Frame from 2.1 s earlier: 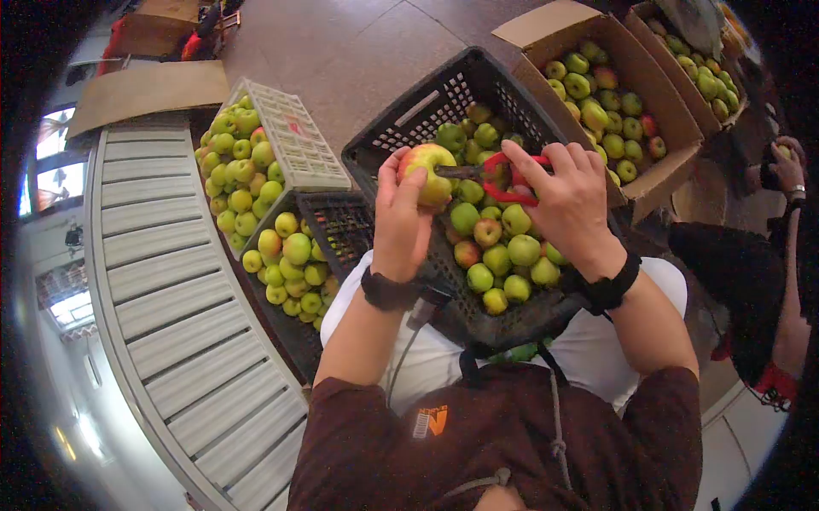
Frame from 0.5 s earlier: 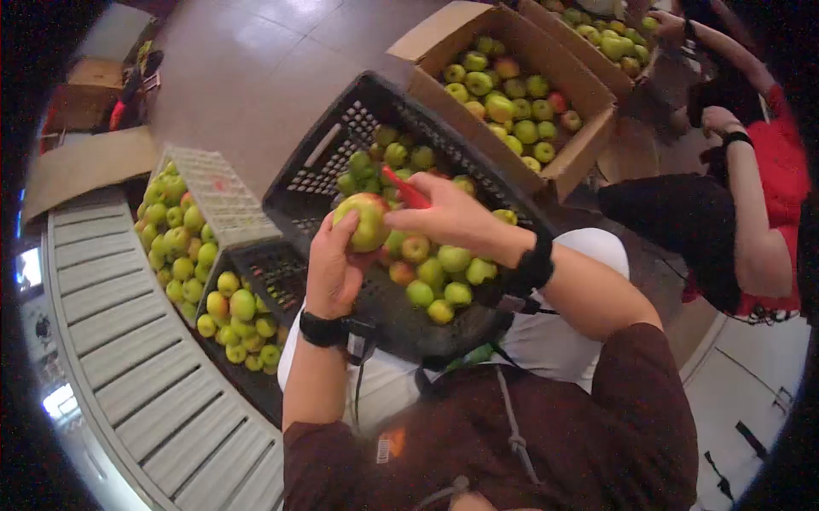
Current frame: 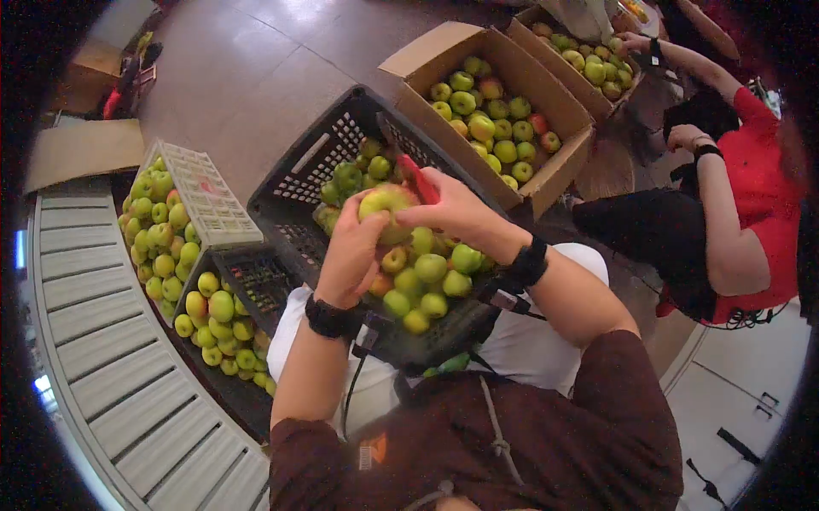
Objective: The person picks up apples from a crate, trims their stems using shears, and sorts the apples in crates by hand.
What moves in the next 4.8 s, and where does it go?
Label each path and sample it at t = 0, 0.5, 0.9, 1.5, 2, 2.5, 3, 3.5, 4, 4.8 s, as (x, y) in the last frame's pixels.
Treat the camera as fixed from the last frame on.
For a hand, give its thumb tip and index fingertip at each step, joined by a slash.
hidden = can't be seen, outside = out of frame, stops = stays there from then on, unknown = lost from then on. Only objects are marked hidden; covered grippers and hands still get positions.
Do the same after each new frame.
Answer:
red-handled shears: (409, 170) (444, 165) (428, 181) (410, 188) (411, 190) (407, 191) (443, 165) (435, 172) (447, 172) (512, 143)
yellow-green apple with red blush: (388, 212) (396, 197) (355, 190) (352, 191) (354, 190) (350, 191) (352, 199) (378, 208) (411, 206) (510, 164)
left hand: (385, 213)/(389, 190) (403, 205)/(393, 167) (381, 207)/(345, 164) (374, 209)/(339, 165) (374, 208)/(341, 161) (371, 209)/(336, 163) (373, 211)/(345, 171) (371, 199)/(371, 176) (409, 212)/(408, 178) (225, 195)/(237, 200)
right hand: (397, 217)/(401, 190) (428, 191)/(430, 168) (455, 199)/(454, 156) (446, 202)/(440, 163) (453, 201)/(442, 165) (445, 198)/(438, 174) (438, 189)/(449, 161) (420, 202)/(419, 186) (428, 207)/(425, 179) (509, 154)/(525, 150)

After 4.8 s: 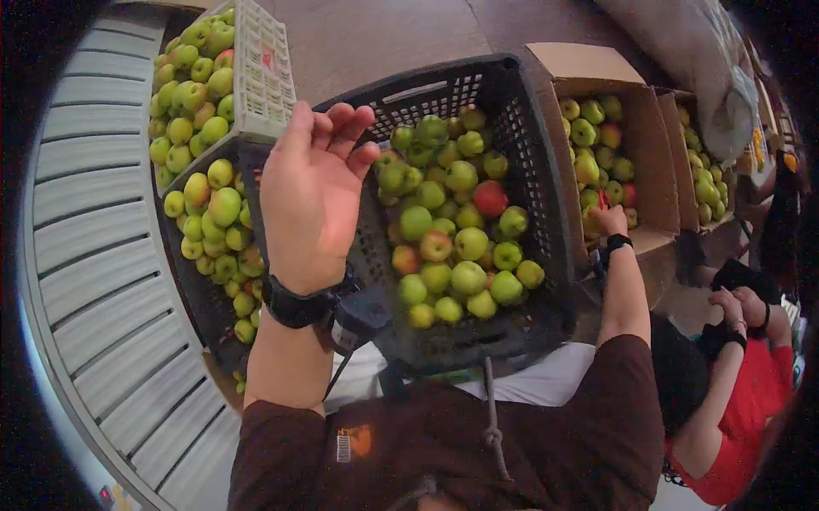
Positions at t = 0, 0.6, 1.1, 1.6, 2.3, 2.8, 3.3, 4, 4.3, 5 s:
red-handled shears: (603, 201) (633, 156) (413, 167) (407, 161) (577, 283) (567, 272) (606, 282) (582, 274) stops
large green apple: hidden hidden hidden (393, 177) (510, 289) (517, 266) (514, 274) (515, 275) (509, 271) (533, 270)
left hand: (302, 109)/(318, 128) (244, 124)/(265, 136) (194, 149)/(208, 156) (185, 158)/(199, 163) (510, 349)/(509, 239) (507, 303)/(516, 229) (507, 259)/(542, 266) (497, 241)/(525, 252) (510, 266)/(517, 246) (535, 276)/(536, 246)
right hand: (594, 209)/(608, 214) (605, 157)/(608, 155) (389, 186)/(419, 176) (383, 178)/(405, 177) (565, 301)/(523, 262) (538, 282)/(540, 259) (560, 314)/(561, 261) (569, 284)/(536, 263) (561, 290)/(537, 257) (555, 295)/(553, 250)

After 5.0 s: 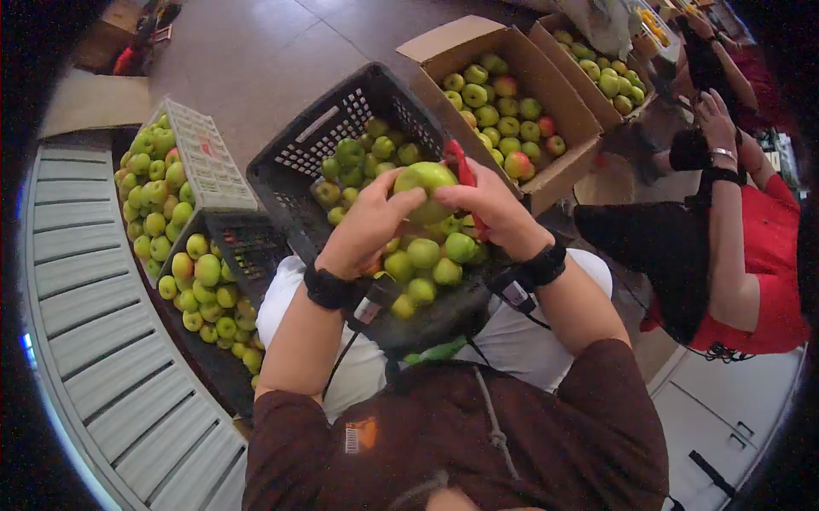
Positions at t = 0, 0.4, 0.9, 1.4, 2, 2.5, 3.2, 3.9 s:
red-handled shears: (462, 169) (560, 111) (540, 135) (518, 106) (512, 318) (465, 181) (465, 171) (424, 183)
large green apple: (425, 192) (544, 119) hidden hidden (552, 149) stops
pale green apple: hidden hidden hidden hidden hidden hidden (412, 227) (394, 209)
left hand: (417, 189)/(418, 173) (355, 142)/(362, 137) (321, 132)/(329, 127) (288, 143)/(299, 138) (272, 179)/(292, 193) (416, 247)/(391, 240) (421, 264)/(403, 193) (413, 246)/(391, 177)
right hand: (438, 193)/(435, 171) (542, 120)/(566, 110) (543, 141)/(558, 137) (517, 122)/(536, 110) (515, 356)/(540, 301) (449, 212)/(473, 167) (444, 200)/(454, 164) (396, 212)/(405, 173)

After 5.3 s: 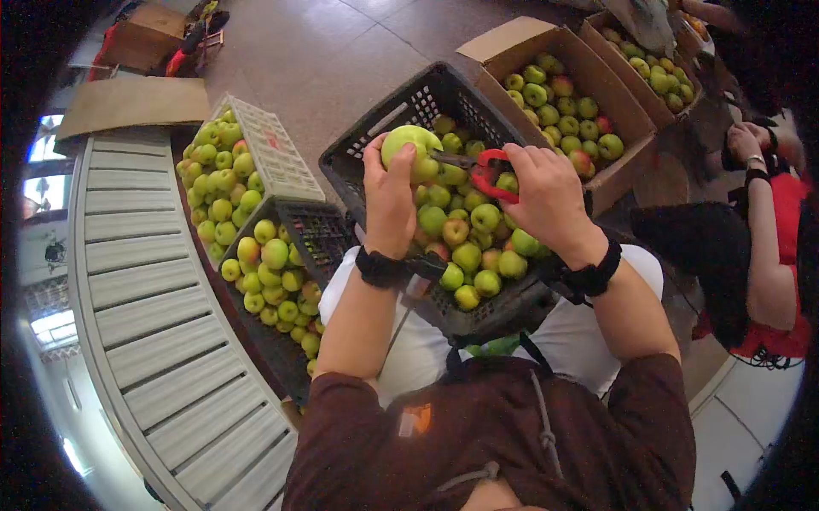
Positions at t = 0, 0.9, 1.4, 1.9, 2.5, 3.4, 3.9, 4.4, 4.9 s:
red-handled shears: (480, 169) (484, 173) (493, 167) (524, 154) (511, 158) (587, 112) (594, 146) (560, 125) (525, 214)
pale green apple: (411, 153) (420, 161) (422, 166) (442, 168) (440, 165) (582, 129) (597, 159) stops
left hand: (406, 145)/(395, 132) (415, 149)/(414, 139) (400, 148)/(424, 148) (425, 150)/(449, 151) (431, 168)/(439, 146) (434, 141)/(433, 131) (355, 139)/(363, 136) (332, 154)/(346, 167) (433, 188)/(431, 184)
right hand: (506, 193)/(509, 152) (521, 187)/(515, 159) (517, 187)/(523, 164) (509, 174)/(525, 148) (497, 185)/(515, 153) (583, 131)/(598, 123) (591, 152)/(601, 145) (558, 145)/(572, 129) (510, 246)/(519, 210)

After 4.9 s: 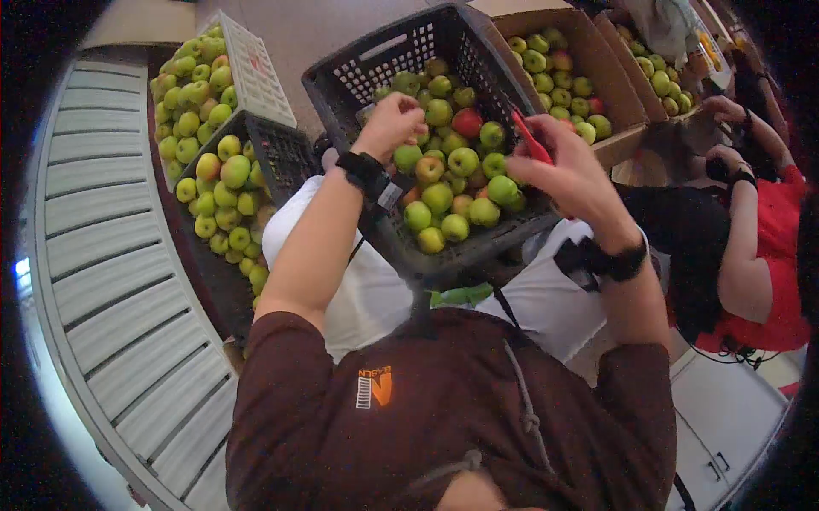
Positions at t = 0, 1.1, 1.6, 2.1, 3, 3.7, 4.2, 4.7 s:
red-handled shears: (527, 137) (541, 99) (514, 96) (502, 94) (490, 98) (534, 103) (529, 60) (574, 94)
red and yellow apple: (429, 169) (477, 108) (476, 97) (428, 70) (429, 75) (475, 109) (510, 86) (570, 110)
left hand: (423, 109)/(420, 107) (469, 97)/(480, 98) (485, 110)/(489, 74) (454, 87)/(424, 51) (452, 97)/(424, 46) (476, 131)/(478, 74) (489, 106)/(473, 69) (439, 62)/(430, 46)
right hand: (509, 163)/(519, 135) (514, 115)/(522, 96) (487, 108)/(492, 84) (509, 120)/(528, 77) (516, 125)/(521, 87) (508, 106)/(516, 97) (509, 87)/(516, 60) (561, 103)/(574, 106)

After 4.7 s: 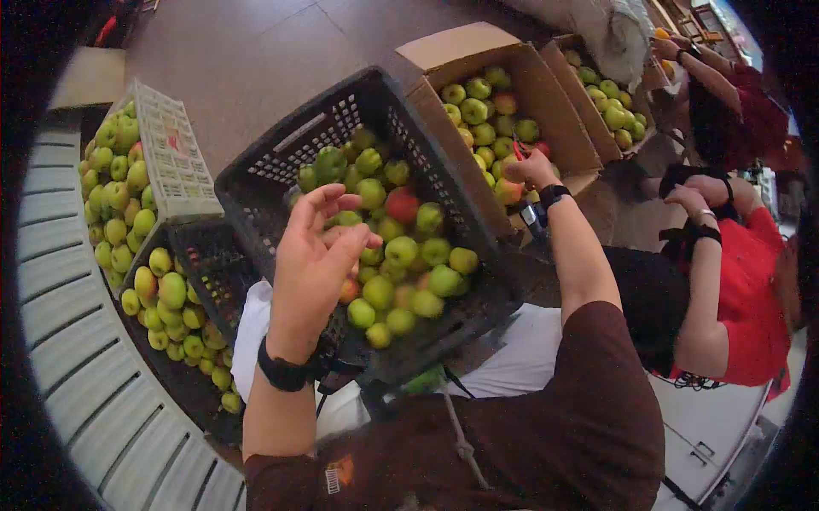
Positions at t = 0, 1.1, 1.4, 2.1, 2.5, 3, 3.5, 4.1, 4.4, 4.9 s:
red-handled shears: (520, 152) (514, 310) (462, 287) (445, 297) (452, 290) (552, 263) (469, 267) (442, 280) (442, 277) (448, 269)
red and yellow apple: (514, 169) (503, 154) stops
green apple: (401, 252) (401, 252) (401, 252) hidden hidden hidden (380, 269) (381, 270) (389, 258) (397, 258)
left hand: (357, 225)/(344, 187) (247, 214)/(273, 235) (316, 236)/(305, 232) (389, 284)/(383, 266) (385, 288)/(385, 272) (383, 300)/(386, 270) (388, 289)/(371, 261) (383, 311)/(401, 265) (390, 281)/(406, 251) (393, 300)/(401, 241)
right hand: (506, 165)/(520, 164) (489, 338)/(490, 297) (442, 319)/(452, 266) (445, 345)/(457, 282) (454, 335)/(470, 268) (526, 310)/(562, 241) (450, 309)/(482, 240) (416, 308)/(438, 250) (412, 309)/(432, 239) (420, 301)/(442, 240)

